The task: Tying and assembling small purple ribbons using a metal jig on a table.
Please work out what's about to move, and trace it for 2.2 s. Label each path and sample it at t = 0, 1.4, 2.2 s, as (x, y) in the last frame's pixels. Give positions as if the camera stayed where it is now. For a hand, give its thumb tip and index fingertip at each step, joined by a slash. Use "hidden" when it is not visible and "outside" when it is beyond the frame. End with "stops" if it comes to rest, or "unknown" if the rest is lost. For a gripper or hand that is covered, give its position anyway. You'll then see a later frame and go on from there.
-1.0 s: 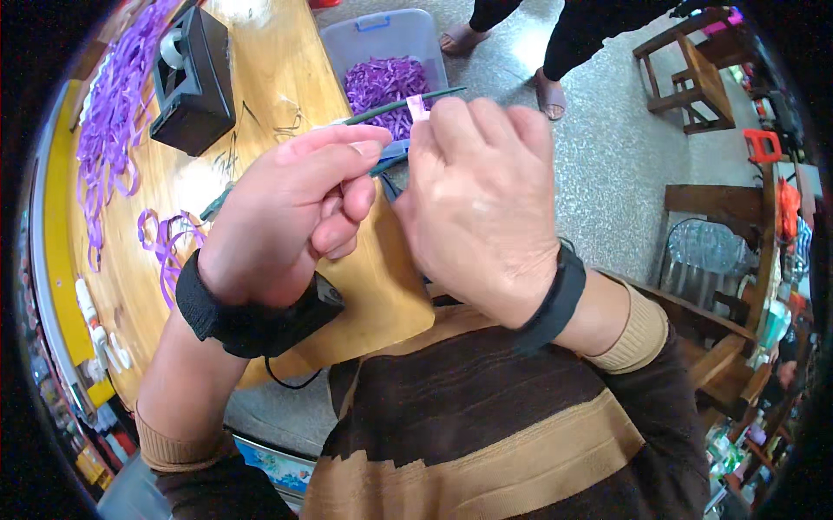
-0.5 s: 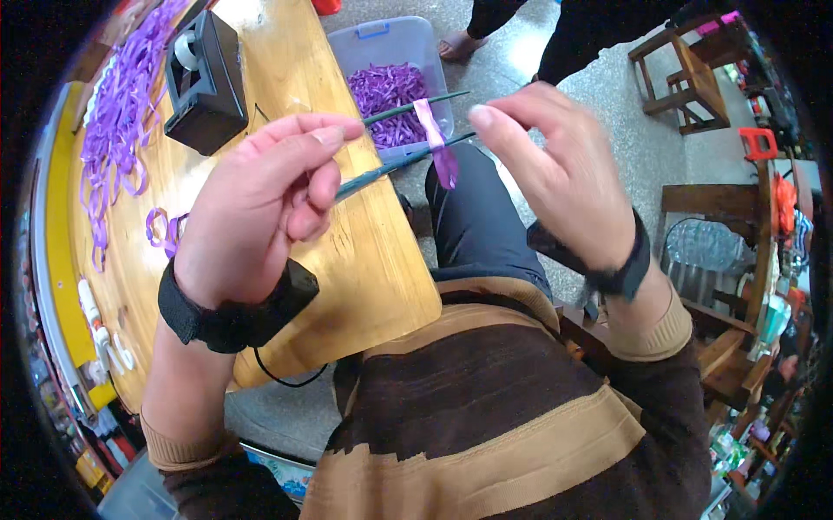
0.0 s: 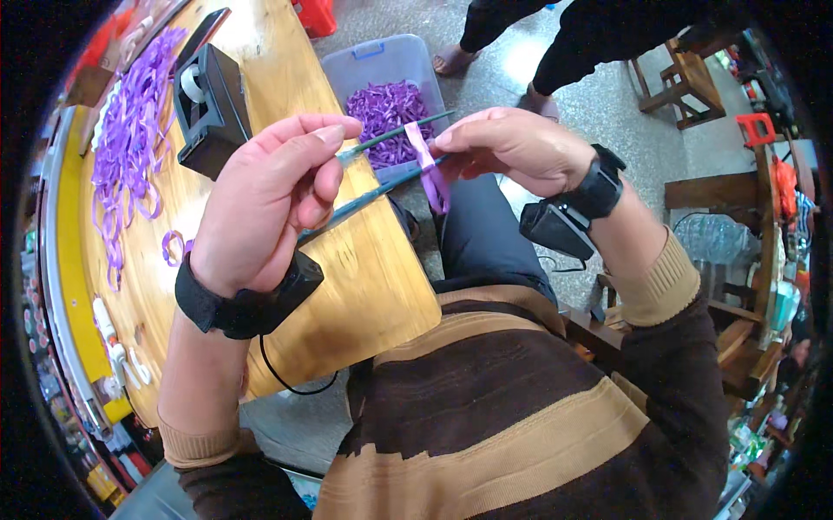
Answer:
left hand: (330, 131)/(357, 131) (398, 177)/(413, 166) (401, 185)/(404, 166)
right hand: (441, 132)/(429, 151) (464, 121)/(448, 134) (434, 138)/(415, 157)

